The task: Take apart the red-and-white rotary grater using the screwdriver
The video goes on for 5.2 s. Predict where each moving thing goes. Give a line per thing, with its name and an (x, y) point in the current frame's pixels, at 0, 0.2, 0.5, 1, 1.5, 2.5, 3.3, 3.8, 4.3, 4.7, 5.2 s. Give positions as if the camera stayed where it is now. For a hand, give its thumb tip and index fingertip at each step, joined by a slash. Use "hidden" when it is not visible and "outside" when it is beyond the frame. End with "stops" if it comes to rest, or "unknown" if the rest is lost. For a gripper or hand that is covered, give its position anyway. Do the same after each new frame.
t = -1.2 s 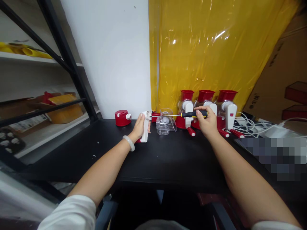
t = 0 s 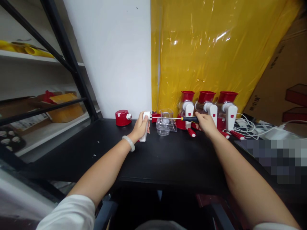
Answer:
left hand: (148, 115)/(149, 115) (148, 114)/(148, 116) (147, 114)/(148, 117) (148, 113)/(148, 120) (153, 121)/(152, 115) (150, 116)/(151, 117) (153, 121)/(152, 114) (153, 122)/(153, 114) (151, 117)/(152, 114) stops
right hand: (194, 111)/(195, 122) (193, 113)/(194, 121) (194, 114)/(191, 120) (194, 115)/(191, 120) (198, 112)/(195, 121) (200, 114)/(196, 121) (197, 115)/(195, 119) (198, 116)/(197, 124) (202, 113)/(198, 120) (203, 115)/(198, 119) (199, 115)/(196, 118)

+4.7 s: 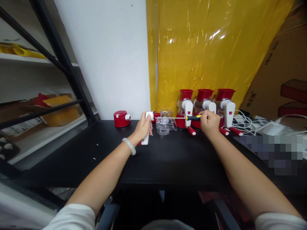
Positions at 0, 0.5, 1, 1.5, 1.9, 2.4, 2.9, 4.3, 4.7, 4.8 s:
left hand: (151, 115)/(151, 117) (151, 116)/(151, 116) (154, 123)/(153, 114) (153, 121)/(153, 114) (153, 117)/(153, 118) (151, 117)/(152, 120) (153, 122)/(152, 113) (153, 118)/(153, 120) (152, 121)/(151, 113) (153, 122)/(152, 113)
right hand: (203, 113)/(198, 117) (198, 113)/(196, 116) (195, 115)/(194, 122) (197, 115)/(196, 122) (199, 114)/(199, 122) (198, 115)/(201, 121) (194, 118)/(193, 125) (198, 114)/(198, 120) (193, 116)/(192, 123) (193, 116)/(193, 125)

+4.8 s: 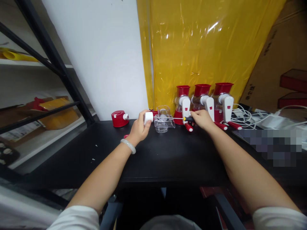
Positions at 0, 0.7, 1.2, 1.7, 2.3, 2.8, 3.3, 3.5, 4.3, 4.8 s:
black and yellow screwdriver: (182, 119) (181, 118) (180, 117) (179, 116) (178, 116) stops
left hand: (150, 120)/(148, 112) (150, 117)/(150, 116) (148, 115)/(149, 119) stops
right hand: (191, 113)/(191, 121) (192, 110)/(193, 118) (195, 108)/(195, 109) (197, 105)/(196, 110) (190, 108)/(192, 113) (189, 109)/(191, 111) (188, 110)/(191, 110) (188, 111)/(192, 109) unknown

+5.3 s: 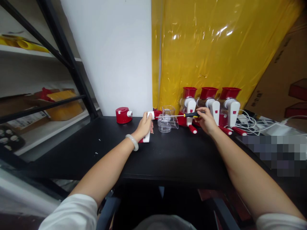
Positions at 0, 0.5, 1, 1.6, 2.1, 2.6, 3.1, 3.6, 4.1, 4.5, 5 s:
left hand: (151, 114)/(152, 117) (152, 114)/(152, 116) (151, 113)/(151, 116) (157, 117)/(152, 116) (153, 124)/(152, 115) stops

